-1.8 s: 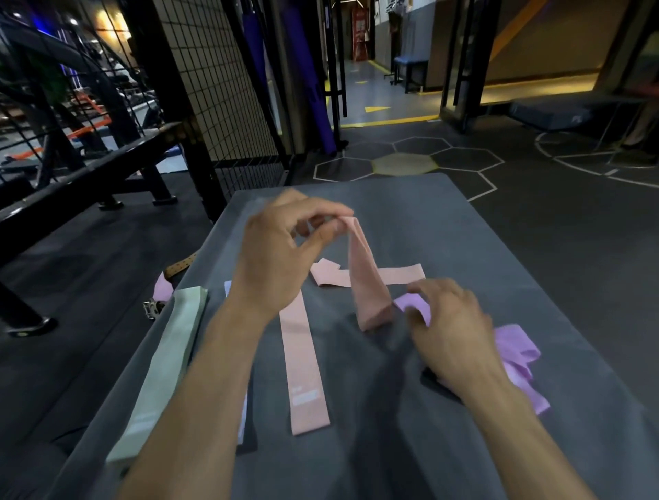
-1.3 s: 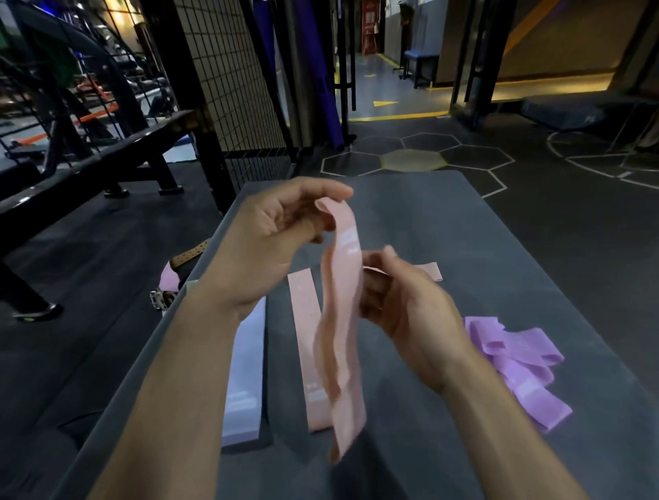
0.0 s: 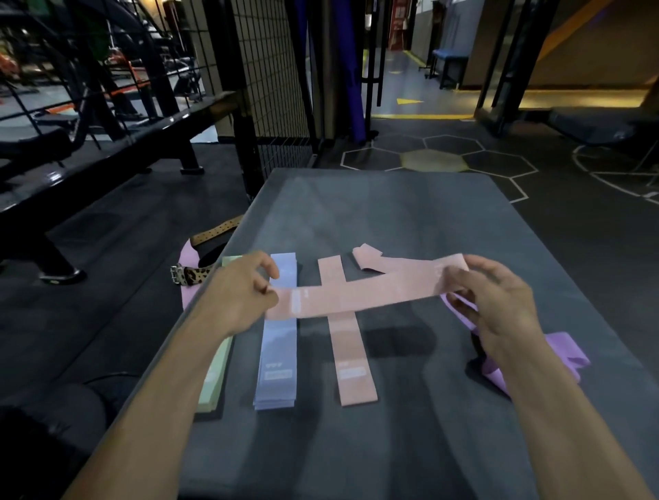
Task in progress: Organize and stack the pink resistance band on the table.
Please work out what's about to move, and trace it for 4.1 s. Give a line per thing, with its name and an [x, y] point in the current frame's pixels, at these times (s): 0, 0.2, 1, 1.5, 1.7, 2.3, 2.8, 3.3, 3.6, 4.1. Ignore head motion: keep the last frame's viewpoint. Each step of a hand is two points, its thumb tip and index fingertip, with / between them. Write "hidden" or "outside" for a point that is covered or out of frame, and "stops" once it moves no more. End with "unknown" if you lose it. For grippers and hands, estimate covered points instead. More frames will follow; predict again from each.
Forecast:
pink resistance band: [367, 292] [370, 286] [375, 287] [345, 303] [340, 307] [340, 314] [341, 321] [341, 323] [340, 322] [335, 322]
left hand: [269, 295]/[274, 282] [270, 318]/[283, 315] [331, 343]/[335, 340] [358, 376]/[369, 373] [356, 373]/[367, 368] [356, 376]/[368, 373] [345, 386]/[356, 380] [336, 389]/[350, 382] [347, 397]/[348, 380] [344, 398]/[330, 385]
right hand: [450, 268]/[457, 258] [459, 247]/[463, 235] [426, 235]/[427, 231] [330, 240]/[334, 235] [326, 254]/[328, 250] [325, 261]/[325, 258] [323, 260]/[326, 259] [320, 259]/[328, 258] [320, 257]/[330, 255] [330, 258]/[331, 255]

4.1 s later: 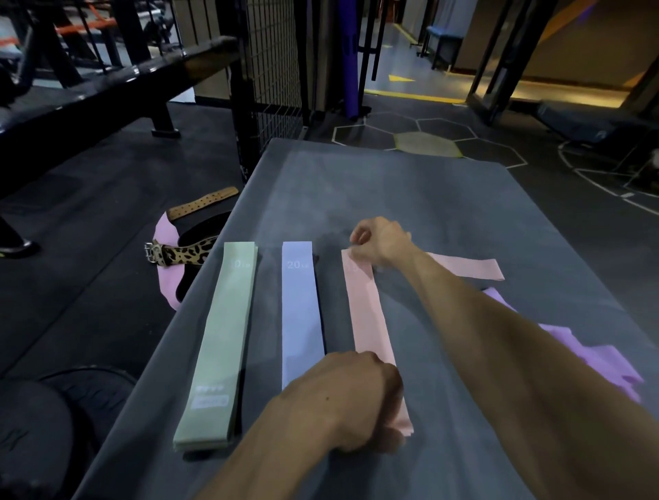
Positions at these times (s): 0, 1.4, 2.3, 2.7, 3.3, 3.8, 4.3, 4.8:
pink resistance band: [371, 330] [412, 372] [412, 372] [412, 372] [412, 372] [412, 372] [412, 372] hidden
pink resistance band: [453, 266] [548, 349] [510, 352] [516, 351] [577, 271] [583, 283] [408, 307] [373, 324]
left hand: [395, 429]/[377, 412] [469, 330]/[457, 282] [444, 261]/[449, 267] [478, 276]/[472, 269] [467, 306]/[470, 331] [448, 344]/[455, 371] [391, 373]/[372, 363] [355, 382]/[366, 382]
right hand: [352, 249]/[354, 246] [507, 258]/[491, 287] [470, 299]/[455, 304] [487, 274]/[486, 279] [610, 154]/[607, 157] [646, 144]/[639, 148] [409, 189]/[418, 194] [362, 246]/[369, 245]

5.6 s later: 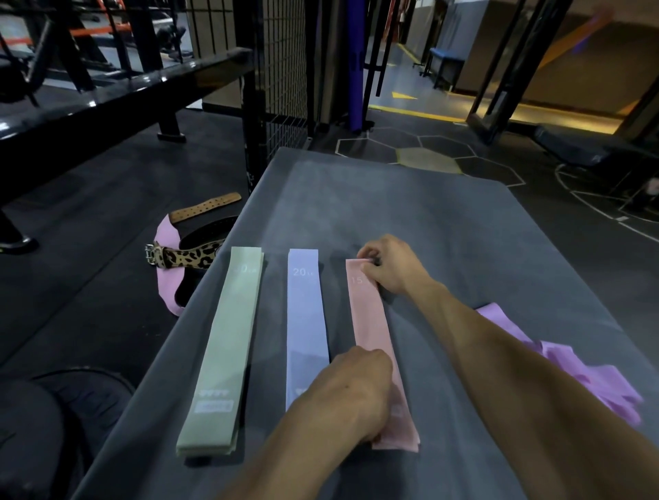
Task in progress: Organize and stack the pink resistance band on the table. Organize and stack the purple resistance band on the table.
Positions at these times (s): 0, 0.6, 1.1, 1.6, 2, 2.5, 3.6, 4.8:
pink resistance band: [375, 338] [375, 336] [376, 341] [379, 338] [387, 357] [396, 360] [380, 339] [392, 308]
left hand: [365, 400]/[372, 381] [368, 403]/[373, 379] [378, 408]/[376, 385] [361, 379]/[365, 369] [384, 434]/[368, 405] [403, 453]/[390, 425] [379, 402]/[396, 373] [459, 360]/[461, 361]
right hand: [369, 266]/[359, 262] [373, 260]/[367, 257] [374, 264]/[362, 260] [375, 264]/[381, 253] [421, 389]/[428, 406] [414, 436]/[417, 427] [376, 292]/[362, 283] [534, 331]/[532, 339]

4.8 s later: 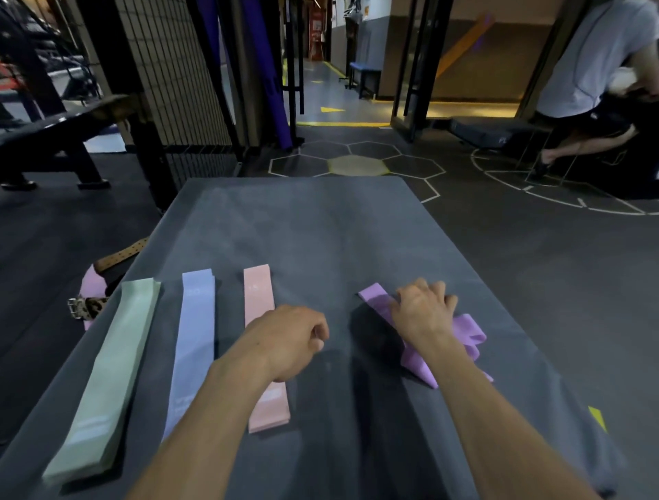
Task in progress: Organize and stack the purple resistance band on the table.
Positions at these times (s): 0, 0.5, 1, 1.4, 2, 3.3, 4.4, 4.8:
purple resistance band: [386, 306] [386, 305] [427, 274] [409, 267] [354, 293] [331, 331] [349, 345] [349, 345]
purple resistance band: hidden hidden hidden [408, 368] [408, 368] [408, 368] [410, 360] [436, 313]
left hand: [319, 337]/[324, 338] [323, 342]/[324, 335] [328, 324]/[328, 323] [336, 272]/[338, 258] [314, 248]/[317, 248] [311, 262]/[314, 265] [395, 317]/[386, 314] [438, 252]/[436, 238]
right hand: [400, 299]/[403, 306] [400, 302]/[396, 303] [436, 239]/[432, 243] [426, 191]/[428, 190] [342, 263]/[343, 274] [345, 379]/[328, 357] [428, 323]/[414, 315] [423, 295]/[413, 294]

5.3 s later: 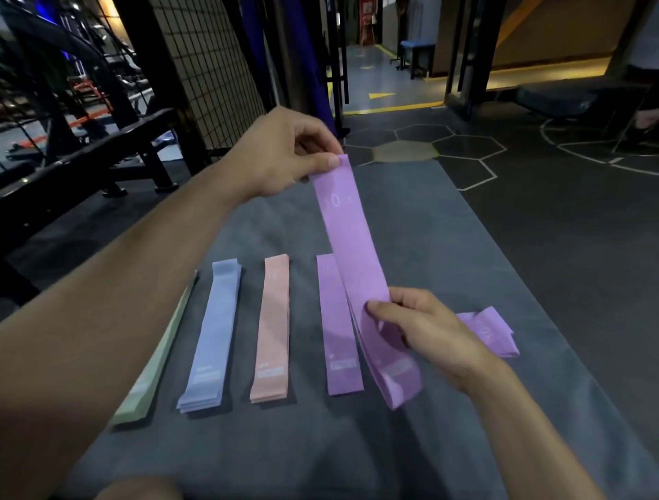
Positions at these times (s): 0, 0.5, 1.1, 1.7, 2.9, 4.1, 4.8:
purple resistance band: [362, 278] [341, 275] [338, 315] [334, 318] [341, 325] stops
purple resistance band: [489, 332] [489, 332] [489, 332] [489, 332] [489, 332] [457, 284] [437, 274]
left hand: [335, 161]/[336, 157] [319, 185]/[321, 180] [328, 248]/[329, 246] [327, 254]/[328, 253] [361, 247]/[361, 244] [462, 215]/[467, 213] [401, 180]/[396, 179]
right hand: [370, 305]/[367, 320] [350, 333]/[356, 340] [342, 355]/[354, 359] [337, 361]/[346, 359] [382, 320]/[382, 329] [512, 249]/[496, 247] [427, 252]/[423, 265]

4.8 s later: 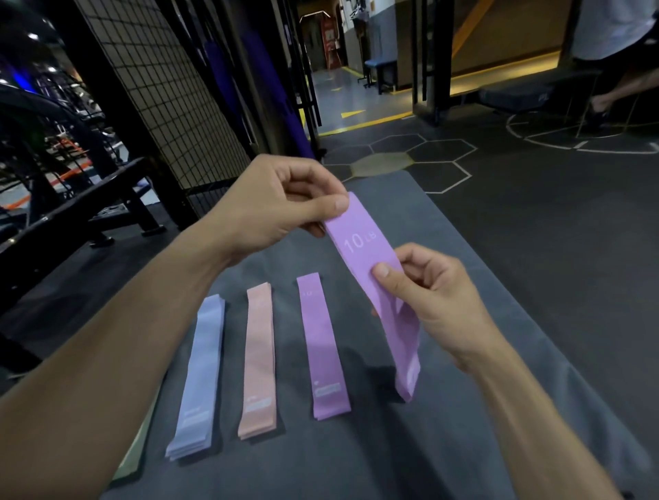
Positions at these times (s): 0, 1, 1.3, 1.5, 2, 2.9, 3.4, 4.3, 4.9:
purple resistance band: [383, 289] [317, 329] [317, 331] [318, 332] [319, 338] [320, 344] [316, 339] [305, 347] [298, 352]
left hand: [343, 204]/[340, 203] [298, 265]/[300, 261] [308, 271]/[310, 268] [306, 272]/[311, 269] [305, 274]/[311, 270] [306, 272]/[311, 272] [301, 269]/[303, 269] [325, 407]/[324, 388] [319, 404]/[320, 385]
right hand: [378, 268]/[379, 279] [322, 367]/[337, 366] [321, 370]/[327, 376] [320, 370]/[324, 376] [314, 374]/[325, 375] [352, 400]/[334, 397] [337, 377]/[337, 383] [345, 400]/[353, 403] [347, 408]/[355, 398]

